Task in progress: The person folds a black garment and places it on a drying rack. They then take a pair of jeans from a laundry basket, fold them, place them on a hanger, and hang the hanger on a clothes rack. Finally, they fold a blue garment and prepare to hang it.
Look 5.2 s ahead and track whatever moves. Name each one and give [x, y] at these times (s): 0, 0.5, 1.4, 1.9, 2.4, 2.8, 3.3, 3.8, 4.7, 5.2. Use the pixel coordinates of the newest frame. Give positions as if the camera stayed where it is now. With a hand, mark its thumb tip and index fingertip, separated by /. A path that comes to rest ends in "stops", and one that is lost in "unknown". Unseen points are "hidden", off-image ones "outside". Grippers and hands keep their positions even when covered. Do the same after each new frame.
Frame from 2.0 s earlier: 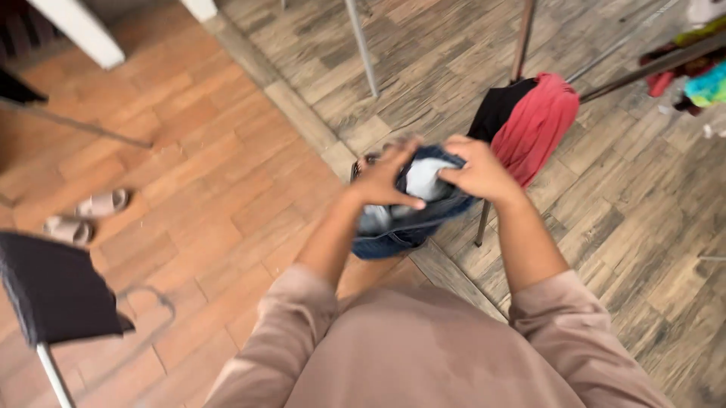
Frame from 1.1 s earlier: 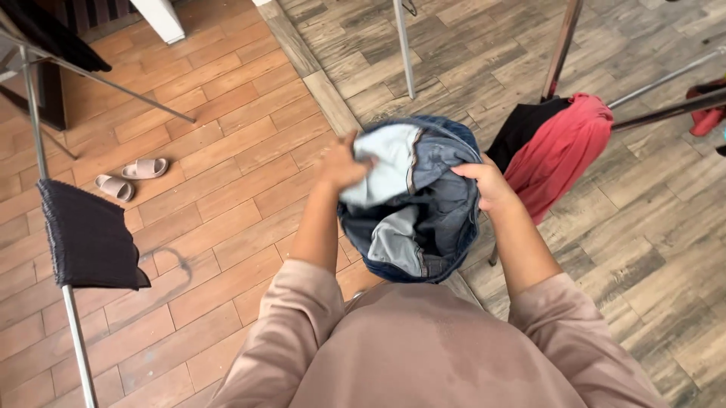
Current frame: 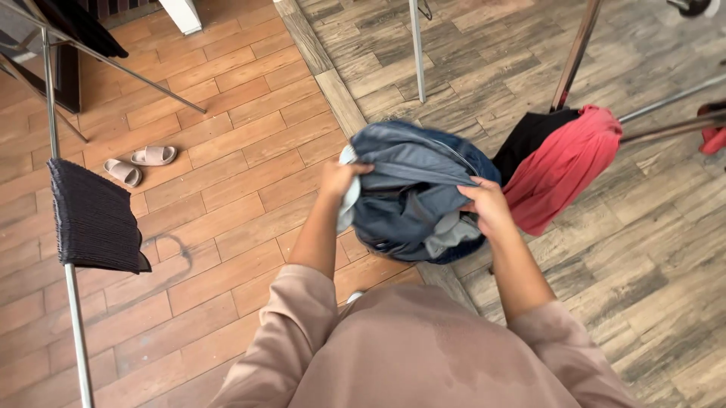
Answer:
blue denim jeans: [417, 193] [429, 203] [410, 213] [416, 196] [427, 215] [421, 213] [417, 212] [400, 229] [424, 202] [404, 210]
left hand: [381, 170]/[363, 163] [395, 192]/[397, 186] [398, 182]/[401, 175] [392, 169]/[375, 176] [422, 180]/[422, 173] [387, 207]/[367, 189] [413, 162]/[413, 166] [409, 170]/[412, 176] [441, 190]/[421, 170] [404, 189]/[399, 166]
right hand: [458, 183]/[464, 173] [463, 199]/[472, 177] [407, 220]/[409, 205] [462, 140]/[476, 133] [430, 174]/[442, 174] [477, 167]/[477, 166] [451, 177]/[454, 163] [403, 219]/[405, 216] [433, 141]/[439, 135] [424, 178]/[434, 174]

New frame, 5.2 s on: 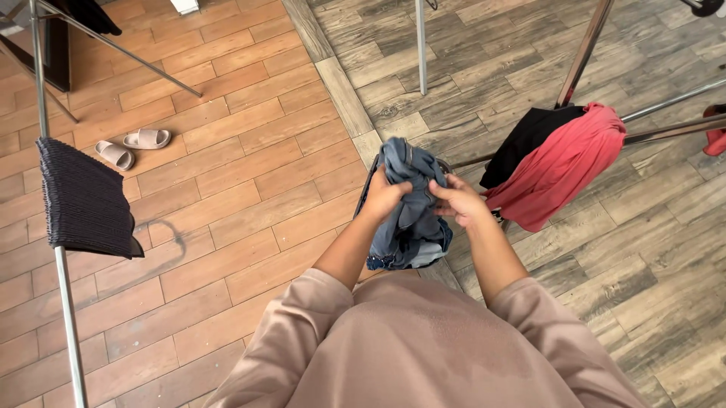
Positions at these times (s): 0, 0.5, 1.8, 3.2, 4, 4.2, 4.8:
blue denim jeans: [408, 210] [412, 219] [423, 189] [425, 178] [423, 172] [412, 178] [413, 129]
left hand: [410, 189]/[406, 165] [427, 193]/[416, 166] [424, 153]/[422, 147] [370, 150]/[357, 142] [432, 169]/[416, 138] [387, 218]/[357, 174] [378, 158]/[367, 152]
right hand: [430, 178]/[439, 175] [439, 171]/[439, 165] [478, 141]/[486, 133] [493, 129]/[487, 131] [442, 174]/[436, 178] [460, 106]/[453, 118] [492, 52]/[477, 48]

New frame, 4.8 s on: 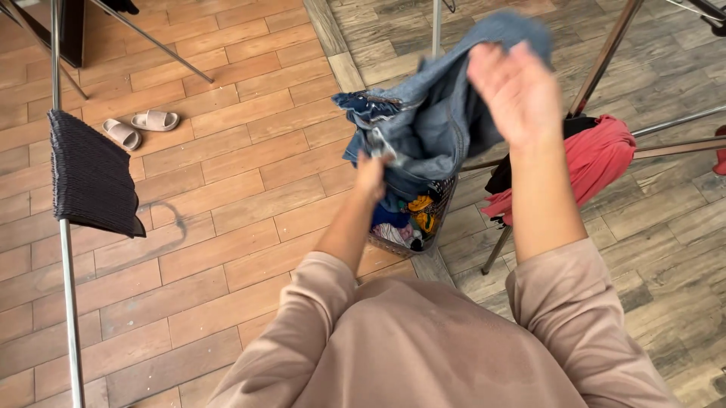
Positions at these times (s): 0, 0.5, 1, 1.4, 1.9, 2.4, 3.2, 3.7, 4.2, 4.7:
blue denim jeans: [425, 130] [401, 209] [428, 188] [422, 181] [414, 185] [411, 189] [416, 194] [413, 202] [433, 209] [409, 210]
left hand: [388, 157]/[377, 151] [417, 176]/[421, 137] [414, 177]/[397, 149] [386, 190]/[394, 180] [398, 195]/[403, 170] [392, 176]/[385, 153] [392, 151]/[392, 153] [414, 159]/[406, 159] [429, 172]/[424, 171] [405, 155]/[397, 160]
right hand: [512, 57]/[497, 52] [418, 161]/[432, 142] [453, 133]/[467, 122] [479, 128]/[493, 111] [420, 195]/[440, 191] [445, 182]/[453, 176] [444, 209]/[457, 173] [446, 165]/[451, 172] [466, 122]/[460, 141] [453, 190]/[459, 185]

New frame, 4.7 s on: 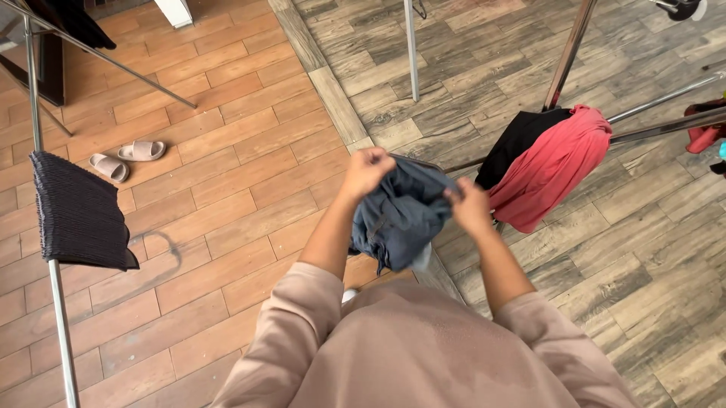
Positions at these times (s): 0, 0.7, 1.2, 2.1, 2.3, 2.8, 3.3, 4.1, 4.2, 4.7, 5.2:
blue denim jeans: [403, 213] [448, 216] [416, 214] [414, 217] [412, 215] [418, 204] [409, 201] [422, 210] [421, 211] [405, 213] [411, 210]
left hand: [394, 159]/[387, 165] [422, 209]/[421, 209] [413, 153]/[417, 156] [416, 168]/[411, 174] [418, 168]/[411, 176] [428, 146]/[423, 167] [422, 141]/[420, 142] [427, 179]/[409, 159] [422, 167]/[412, 169] [392, 148]/[394, 153] [415, 149]/[402, 146]
right hand: [445, 190]/[451, 184] [483, 158]/[494, 159] [444, 183]/[448, 178] [437, 219]/[441, 221] [433, 223]/[425, 205] [462, 168]/[440, 165] [446, 158]/[454, 146] [467, 146]/[459, 139] [465, 148]/[467, 138] [423, 204]/[438, 209] [433, 184]/[444, 189]

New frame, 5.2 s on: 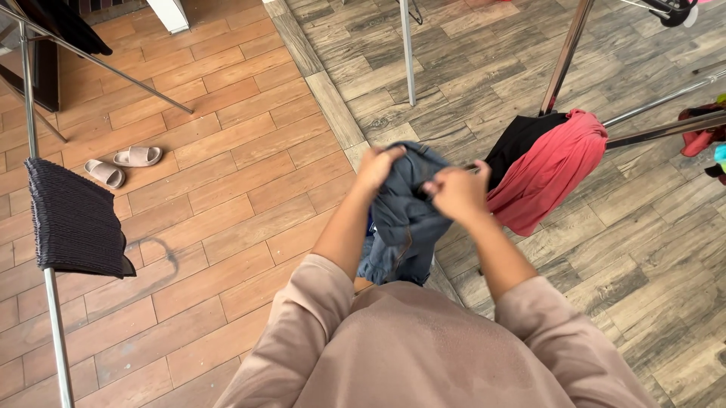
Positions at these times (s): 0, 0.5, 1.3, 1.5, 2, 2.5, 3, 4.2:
blue denim jeans: [406, 213] [421, 185] [405, 204] [405, 206] [430, 192] [432, 166] [412, 160] [430, 181]
left hand: [409, 154]/[396, 151] [416, 155]/[401, 151] [397, 138]/[402, 147] [381, 133]/[381, 137] [418, 167]/[410, 158] [407, 115]/[399, 123] [388, 72]/[358, 38] [435, 148]/[424, 113]
right hand: [427, 187]/[438, 192] [482, 80]/[482, 100] [431, 191]/[429, 163] [437, 174]/[445, 164] [490, 111]/[494, 114] [516, 119]/[514, 109] [440, 200]/[443, 190] [480, 165]/[481, 169]

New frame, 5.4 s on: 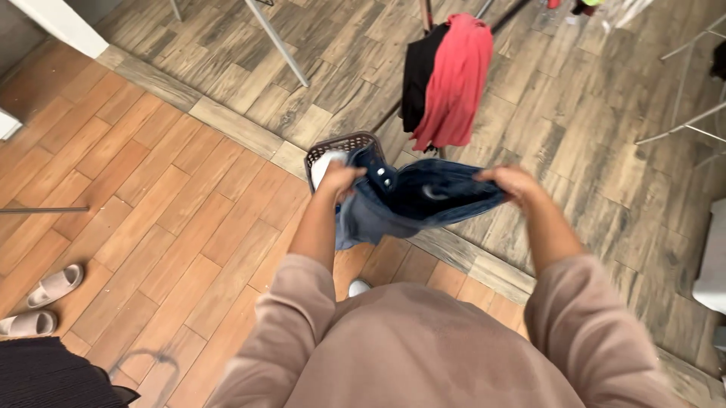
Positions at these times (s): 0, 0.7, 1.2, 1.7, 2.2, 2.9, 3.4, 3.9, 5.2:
blue denim jeans: [408, 202] [439, 188] [388, 185] [301, 49] [308, 129] [339, 82] [329, 56] [323, 58] [315, 70]
black clothes hanger: hidden hidden hidden hidden outside outside outside outside [339, 6]
left hand: [356, 172]/[350, 170] [379, 198]/[383, 176] [296, 114]/[304, 83] [146, 12]/outside [309, 123]/[272, 77] [330, 9]/[324, 9] [345, 9]/[348, 5] outside/[343, 12] [346, 47]/[349, 49]
right hand: [479, 170]/[483, 176] [503, 210]/[492, 193] [453, 54]/[452, 14] outside [327, 59]/[303, 33] [361, 65]/[368, 48] [345, 3]/outside outside [367, 59]/[372, 53]

